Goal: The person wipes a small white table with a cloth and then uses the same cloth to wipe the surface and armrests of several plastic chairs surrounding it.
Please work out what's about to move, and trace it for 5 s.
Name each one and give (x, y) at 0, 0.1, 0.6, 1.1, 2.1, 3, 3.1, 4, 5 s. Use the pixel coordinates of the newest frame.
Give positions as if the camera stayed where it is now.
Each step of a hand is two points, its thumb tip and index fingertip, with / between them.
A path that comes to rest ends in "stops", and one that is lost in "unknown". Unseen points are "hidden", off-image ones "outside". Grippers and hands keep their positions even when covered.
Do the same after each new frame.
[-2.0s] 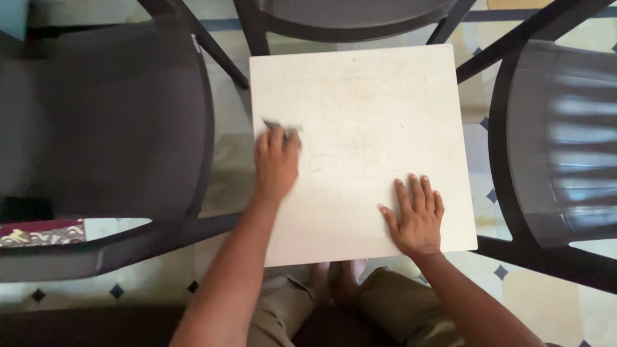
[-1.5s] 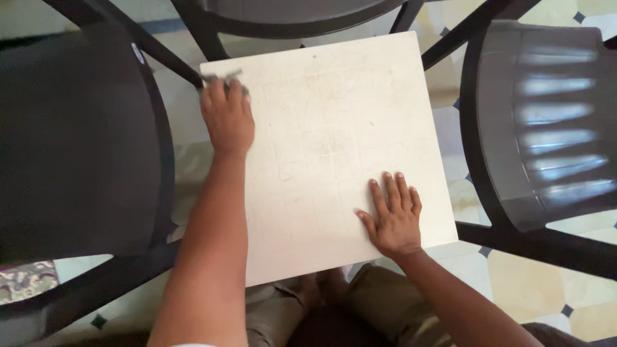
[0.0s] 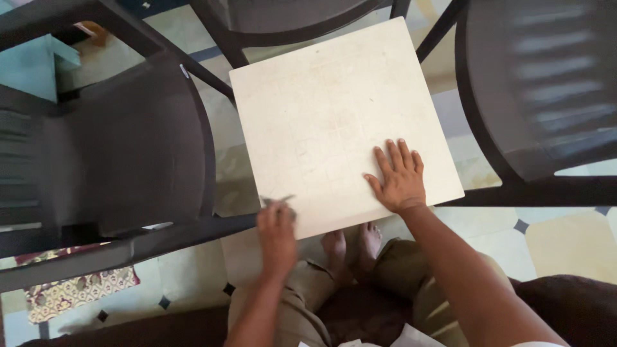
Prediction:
small grey cloth: (278, 206) (270, 207) (254, 123) (250, 103) (262, 155) (343, 68) (359, 68) (347, 146) (332, 117)
left hand: (298, 220)/(293, 206) (288, 220)/(278, 203) (273, 135)/(263, 118) (262, 114)/(249, 97) (275, 163)/(261, 145) (357, 83)/(357, 67) (378, 91)/(378, 74) (352, 164)/(337, 135) (299, 184)/(286, 164)
right hand: (368, 176)/(379, 148) (368, 176)/(379, 149) (370, 177)/(381, 149) (369, 177)/(381, 150) (370, 176)/(381, 149) (367, 180)/(380, 147) (368, 180)/(381, 147) (365, 178)/(378, 146) (311, 126)/(315, 107)

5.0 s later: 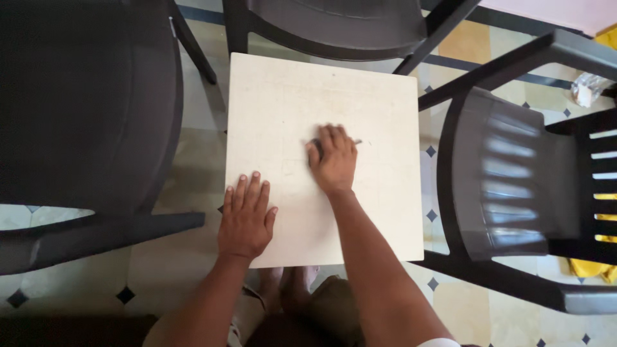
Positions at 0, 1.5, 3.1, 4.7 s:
small grey cloth: (326, 147) (305, 82) (347, 178) (305, 8)
left hand: (275, 208)/(266, 181) (271, 206)/(265, 182) (282, 121)/(242, 71) (291, 125)/(241, 75)
right hand: (304, 149)/(314, 132) (298, 97)/(301, 78) (340, 204)/(337, 176) (301, 27)/(300, 5)

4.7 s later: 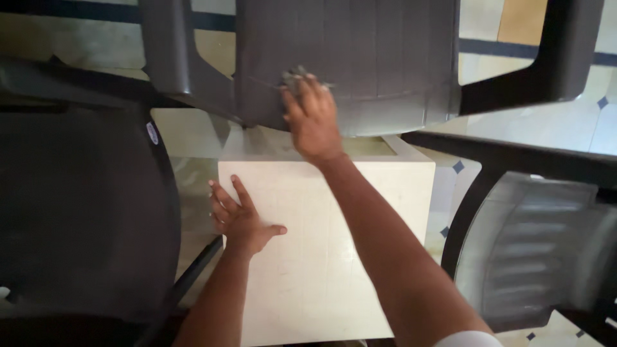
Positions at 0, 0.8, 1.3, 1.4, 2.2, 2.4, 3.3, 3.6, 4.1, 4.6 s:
small grey cloth: (300, 82) outside (395, 100) (307, 107) (290, 92) (364, 91) (246, 115) (177, 156) outside outside
left hand: (285, 228)/(229, 177) (285, 229)/(230, 178) (286, 231)/(234, 179) (285, 231)/(233, 179) (284, 232)/(233, 178) (285, 233)/(235, 179) (283, 233)/(233, 175) (187, 288)/(153, 264) outside outside
right hand: (295, 112)/(293, 87) outside (370, 104)/(376, 83) (309, 119)/(303, 94) (297, 110)/(286, 87) (372, 96)/(366, 77) (248, 146)/(237, 124) (195, 175)/(179, 144) outside outside

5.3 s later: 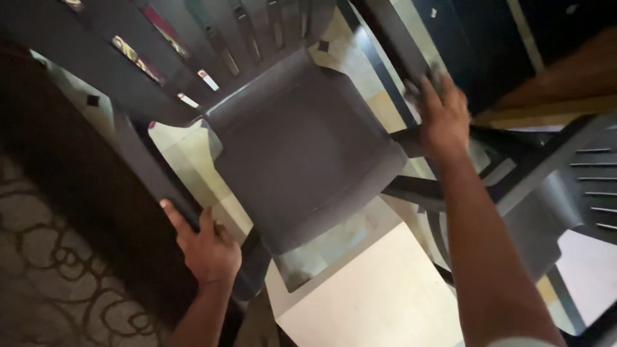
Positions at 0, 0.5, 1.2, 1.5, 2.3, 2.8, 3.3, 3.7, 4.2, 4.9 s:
small grey cloth: (424, 85) (371, 163) (291, 203) (316, 166) (245, 118) hidden hidden hidden (125, 35) (159, 198)
left hand: (219, 225)/(209, 205) (216, 218)/(207, 202) (216, 225)/(197, 198) (217, 222)/(191, 194) (219, 222)/(181, 202) (221, 224)/(185, 201) (219, 220)/(185, 200) (223, 220)/(187, 200) (224, 218)/(190, 198) (189, 224)/(174, 207)
right hand: (427, 108)/(425, 82) (334, 172)/(332, 157) (286, 220)/(275, 205) (297, 175)/(300, 158) (246, 98)/(251, 89) unknown

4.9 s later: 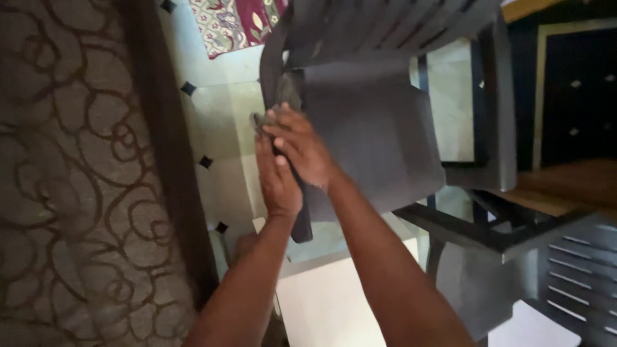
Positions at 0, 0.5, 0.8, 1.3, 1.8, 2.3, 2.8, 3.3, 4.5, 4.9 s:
small grey cloth: (270, 121) (308, 226) (314, 217) (301, 270) (300, 271) (307, 267) (306, 266) (294, 276) (357, 304) outside
left hand: (279, 157)/(264, 138) (293, 147)/(261, 133) (304, 149)/(259, 128) (286, 147)/(250, 121) (267, 138)/(241, 112) (255, 125)/(244, 99) (266, 121)/(259, 92) (295, 136)/(288, 106) (318, 295)/(332, 281) (321, 297)/(336, 284)
right hand: (279, 141)/(267, 126) (300, 252)/(295, 231) (299, 253)/(295, 228) (295, 306)/(290, 283) (292, 303)/(293, 281) (289, 302)/(289, 283) (280, 285)/(283, 275) (273, 298)/(277, 285) (327, 314)/(343, 305) outside/(336, 342)

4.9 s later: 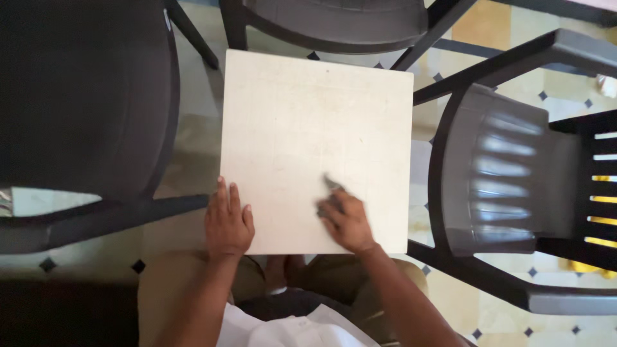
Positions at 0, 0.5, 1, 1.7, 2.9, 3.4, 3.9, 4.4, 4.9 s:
small grey cloth: (332, 195) (336, 213) (393, 211) (364, 215) (397, 199) (406, 112) (404, 140) (338, 187) (385, 157)
left hand: (248, 204)/(233, 181) (250, 203)/(233, 180) (249, 203)/(233, 181) (249, 203)/(234, 181) (273, 201)/(245, 180) stops
right hand: (320, 216)/(319, 198) (336, 234)/(334, 220) (378, 218)/(390, 202) (357, 225)/(365, 206) (391, 205)/(403, 189) (401, 118)/(411, 104) (396, 148)/(408, 133) (342, 203)/(334, 190) (364, 170)/(372, 155)

